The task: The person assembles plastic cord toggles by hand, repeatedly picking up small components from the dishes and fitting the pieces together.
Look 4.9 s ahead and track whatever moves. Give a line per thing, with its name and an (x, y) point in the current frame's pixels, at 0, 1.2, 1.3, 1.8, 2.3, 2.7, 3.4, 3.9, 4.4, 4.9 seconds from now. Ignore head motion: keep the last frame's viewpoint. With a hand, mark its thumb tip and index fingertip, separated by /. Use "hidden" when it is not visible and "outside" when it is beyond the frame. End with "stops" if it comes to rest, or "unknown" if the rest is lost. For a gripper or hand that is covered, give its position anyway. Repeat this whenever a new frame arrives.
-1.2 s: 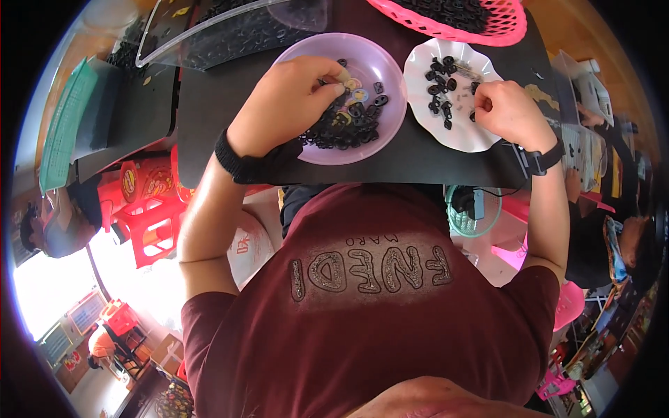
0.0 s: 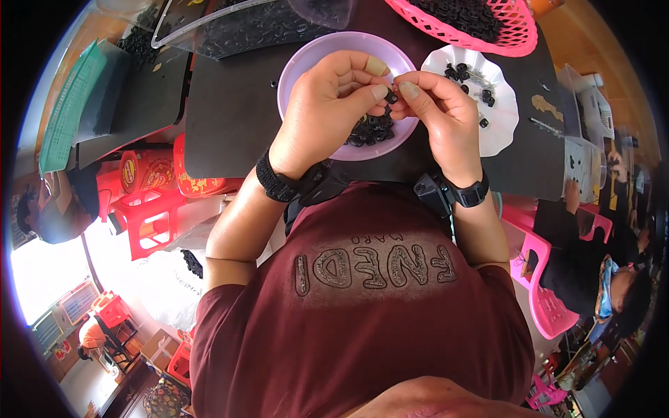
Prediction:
small black toggle plunger: (391, 97) (388, 90) (390, 89) (408, 95) (416, 92) (409, 73) (392, 72) (387, 70) (384, 70) (388, 81)
black oval toggle housing: hidden hidden hidden hidden hidden (390, 100) (368, 98) (374, 96) (370, 92) (368, 100)
tiny metal spring: hidden hidden hidden (403, 87) (409, 98) hidden hidden (369, 79) (367, 79) (373, 89)
left hand: (380, 89)/(380, 73) (376, 81)/(369, 72) (373, 83)/(368, 74) (376, 81)/(381, 67) (364, 111)/(371, 96) (384, 108)/(378, 89) (363, 106)/(357, 91) (364, 96)/(367, 86) (358, 92)/(365, 83) (354, 96)/(359, 85)
right hand: (408, 87)/(395, 81) (401, 89)/(392, 81) (409, 84)/(394, 77) (419, 88)/(406, 103) (431, 92)/(417, 86) (409, 81)/(408, 72) (390, 81)/(389, 74) (386, 80)/(379, 66) (386, 78)/(380, 67) (391, 85)/(385, 80)

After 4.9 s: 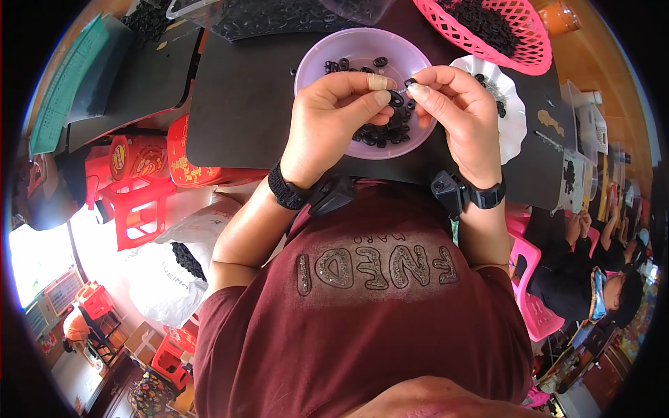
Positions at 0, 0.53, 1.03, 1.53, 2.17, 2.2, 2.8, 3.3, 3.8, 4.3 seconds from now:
left hand: (382, 93)/(386, 84) (385, 95)/(386, 85) (384, 87)/(385, 76) (391, 91)/(389, 80) (367, 66)/(367, 52) (367, 66)/(367, 52) (406, 90)/(402, 84) (398, 89)/(399, 72) (305, 207)/(299, 210) (308, 197)/(288, 180)
right hand: (422, 88)/(415, 82) (409, 94)/(404, 87) (396, 107)/(398, 67) (403, 108)/(406, 76) (490, 51)/(493, 31) (502, 48)/(509, 25) (514, 102)/(516, 87) (508, 164)/(506, 152) (442, 204)/(447, 190) (440, 199)/(442, 182)

